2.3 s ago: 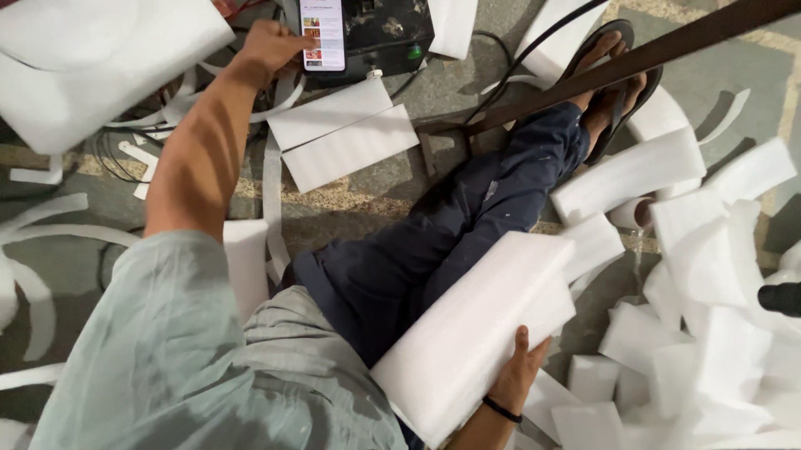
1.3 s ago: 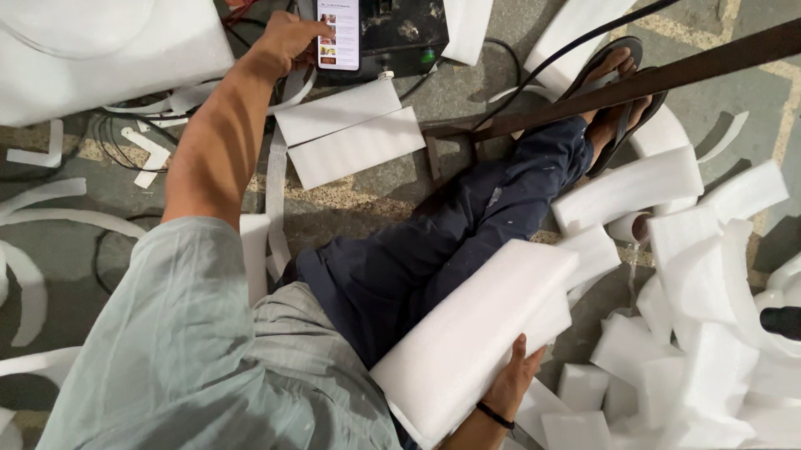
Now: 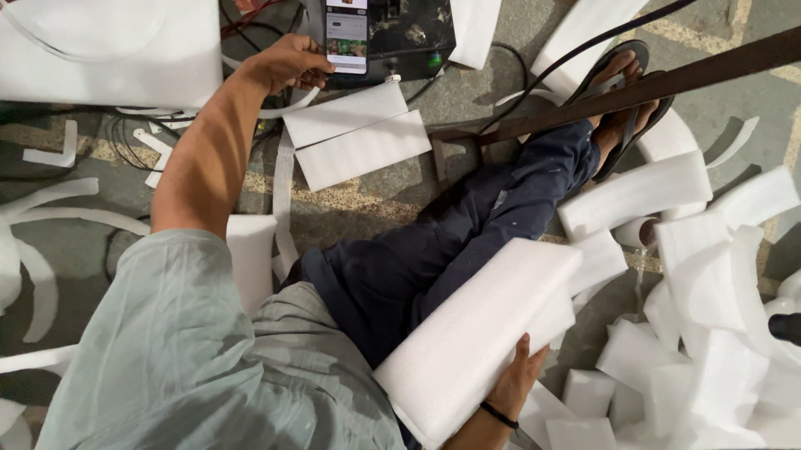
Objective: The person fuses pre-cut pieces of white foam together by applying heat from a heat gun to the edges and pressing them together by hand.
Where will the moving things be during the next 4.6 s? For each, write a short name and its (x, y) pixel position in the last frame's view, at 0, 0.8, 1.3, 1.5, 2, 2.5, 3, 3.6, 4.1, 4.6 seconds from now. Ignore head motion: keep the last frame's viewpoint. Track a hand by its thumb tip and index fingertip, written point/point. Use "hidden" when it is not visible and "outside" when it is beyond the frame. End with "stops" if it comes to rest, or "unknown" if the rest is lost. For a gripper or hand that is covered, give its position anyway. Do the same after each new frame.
white U-shaped foam channel: (476, 337) (476, 338) (481, 339) (480, 339) (479, 340) (481, 341) (482, 339) (485, 340) (462, 333) (459, 350)
left hand: (333, 68)/(328, 61) (333, 20)/(309, 18) outside/(298, 15) (339, 52)/(325, 51) (341, 50)/(326, 50) (342, 62)/(328, 58) (341, 24)/(335, 39) (339, 16)/(325, 28) (419, 206)/(415, 174) (509, 305)/(521, 232)
right hand: (525, 334)/(544, 330) (527, 337)/(545, 323) (529, 337)/(548, 325) (530, 337)/(549, 327) (528, 339)/(550, 327) (530, 338)/(548, 325) (533, 338)/(550, 330) (534, 340)/(555, 333) (511, 320)/(551, 315) (515, 345)/(580, 349)

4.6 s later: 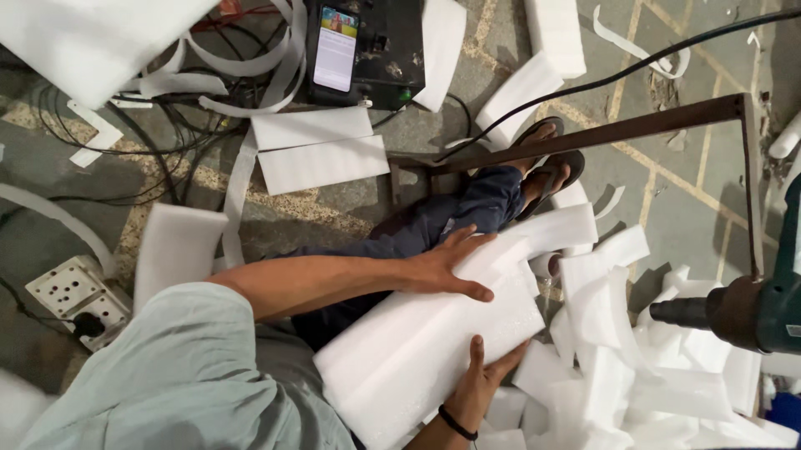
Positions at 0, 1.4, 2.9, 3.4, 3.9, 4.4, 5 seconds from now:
white U-shaped foam channel: (425, 340) (426, 356) (519, 377) (474, 374) (437, 377) (487, 317) (504, 296)
left hand: (481, 298)/(489, 235) (479, 315)/(513, 262) (602, 273)/(625, 270) (527, 326)/(554, 278) (489, 324)/(502, 267) (480, 266)/(460, 229) (474, 287)/(443, 230)
right hand: (475, 336)/(526, 340) (512, 342)/(536, 341) (629, 356)/(661, 359) (560, 352)/(606, 359) (526, 356)/(568, 352) outside/(528, 442) (466, 436)/(486, 432)

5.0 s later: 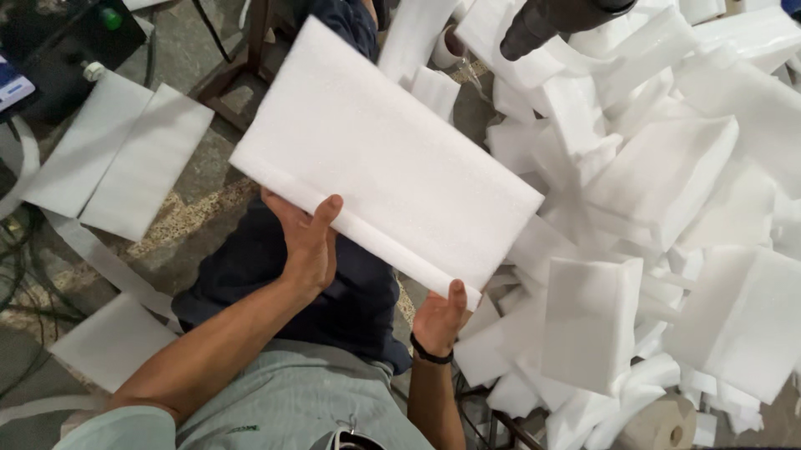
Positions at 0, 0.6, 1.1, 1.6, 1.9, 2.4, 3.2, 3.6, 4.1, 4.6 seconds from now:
white U-shaped foam channel: (386, 162) (488, 285) (348, 262) (384, 250) (381, 236) (383, 208) (348, 221) (348, 200) (352, 208) (381, 164)
left hand: (337, 196)/(272, 166) (425, 290)/(446, 184) (407, 136)/(414, 95) (413, 137)/(396, 96) (411, 106)/(400, 72) (415, 81)/(404, 40) (314, 219)/(316, 185) (283, 234)/(340, 212) (276, 254)/(334, 222) (368, 185)/(331, 122)
right hand: (461, 290)/(478, 265) (605, 252)/(606, 171) (498, 160)/(478, 142) (511, 124)/(485, 101) (518, 98)/(489, 66) (506, 72)/(474, 49) (409, 197)/(395, 178) (405, 215)/(403, 174) (409, 220)/(414, 175) (448, 146)/(433, 123)

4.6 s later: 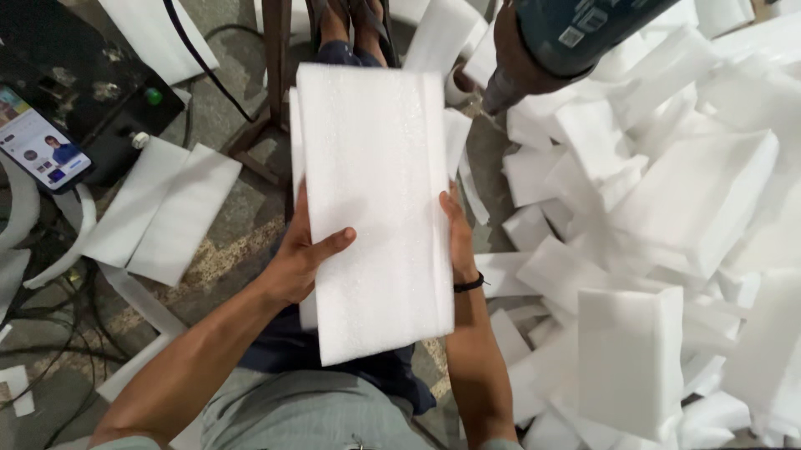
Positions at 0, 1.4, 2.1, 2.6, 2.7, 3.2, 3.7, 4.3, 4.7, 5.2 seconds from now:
white U-shaped foam channel: (376, 212) (350, 243) (429, 244) (452, 247) (436, 253) (456, 259) (526, 260) (458, 267) (502, 255) (670, 249)
left hand: (358, 235)/(329, 174) (341, 245)/(295, 166) (287, 369)/(345, 288) outside outside (368, 379)/(398, 383) (326, 345)/(327, 312) (319, 311)/(314, 272) (307, 267)/(305, 262) (320, 270)/(315, 267)
right hand: (440, 194)/(430, 169) (411, 222)/(406, 190) (446, 332)/(448, 310) (452, 324)/(465, 312) (447, 326)/(460, 317) (469, 319)/(474, 314) (505, 333)/(512, 326) (457, 322)/(463, 320) (492, 334)/(497, 326) (648, 347)/(663, 335)

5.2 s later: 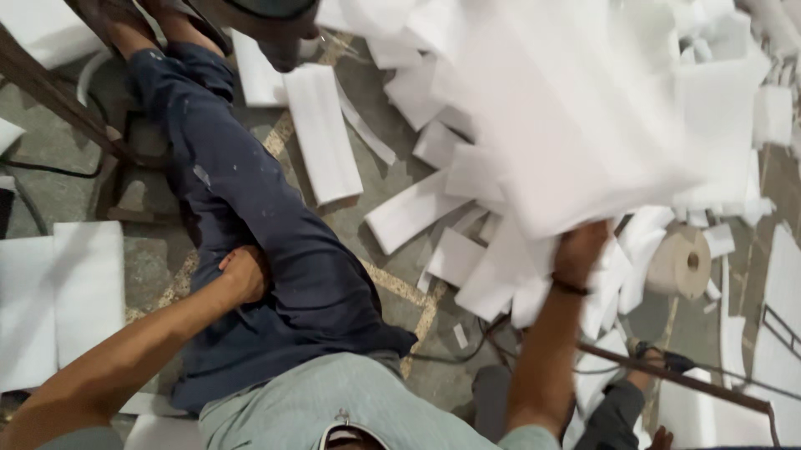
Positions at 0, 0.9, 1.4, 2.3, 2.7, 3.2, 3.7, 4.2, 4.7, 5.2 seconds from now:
white U-shaped foam channel: (569, 112) (692, 113) stops
curved white foam strip: (413, 210) (423, 179) (396, 206) (288, 217) (222, 238) (225, 275) (230, 304) (283, 285) (265, 300) (275, 298)
rectangular white foam sheet: (456, 257) (456, 257) (456, 257) (456, 257) (456, 257) (456, 257) (452, 251) (436, 226) (373, 223) (377, 246)
left hand: (254, 279)/(247, 278) (262, 266)/(257, 267) (261, 264)/(253, 265) (274, 240)/(302, 187) (211, 235)/(285, 186) (212, 230)/(285, 190) (225, 234)/(291, 198) (290, 223)/(285, 183) (300, 227)/(269, 186) (323, 237)/(281, 189)
right hand: (583, 213)/(595, 194) (360, 180)/(394, 158) (367, 253)/(401, 230) (384, 305)/(359, 252) (434, 265)/(456, 212) (435, 260)/(460, 210) (442, 249)/(454, 221) (471, 137)/(491, 115) (361, 186)/(385, 138) (363, 196)/(388, 150)

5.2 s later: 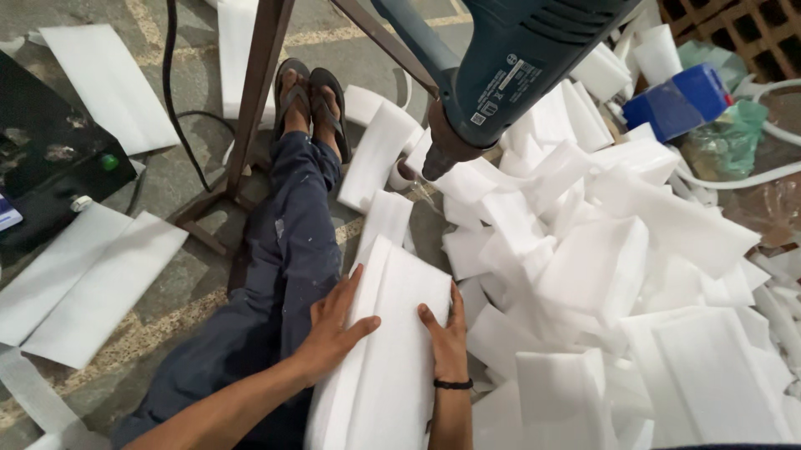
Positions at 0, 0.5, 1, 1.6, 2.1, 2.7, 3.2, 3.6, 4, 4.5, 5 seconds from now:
curved white foam strip: (348, 344) (345, 346) (354, 316) (356, 308) (355, 318) (364, 293) (372, 278) (345, 334) (310, 341) (316, 340) (326, 333)
rectangular white foam sheet: (400, 356) (389, 359) (396, 343) (412, 327) (409, 342) (410, 315) (414, 308) (390, 357) (355, 356) (362, 345) (392, 351)
left hand: (378, 321)/(359, 270) (375, 323)/(354, 271) (359, 358)/(345, 296) (373, 366)/(349, 296) (376, 370)/(354, 295) (352, 399)/(349, 305) (366, 386)/(358, 294) (345, 346)/(336, 328) (327, 289)/(339, 287) (357, 311)/(350, 240) (370, 294)/(353, 234)
right hand: (419, 304)/(446, 280) (401, 327)/(440, 295) (391, 367)/(431, 319) (417, 337)/(448, 307) (418, 339)/(451, 307) (418, 324)/(449, 300) (427, 312)/(451, 292) (400, 365)/(438, 329) (359, 363)/(390, 324) (389, 319)/(405, 275) (416, 280)/(446, 257)

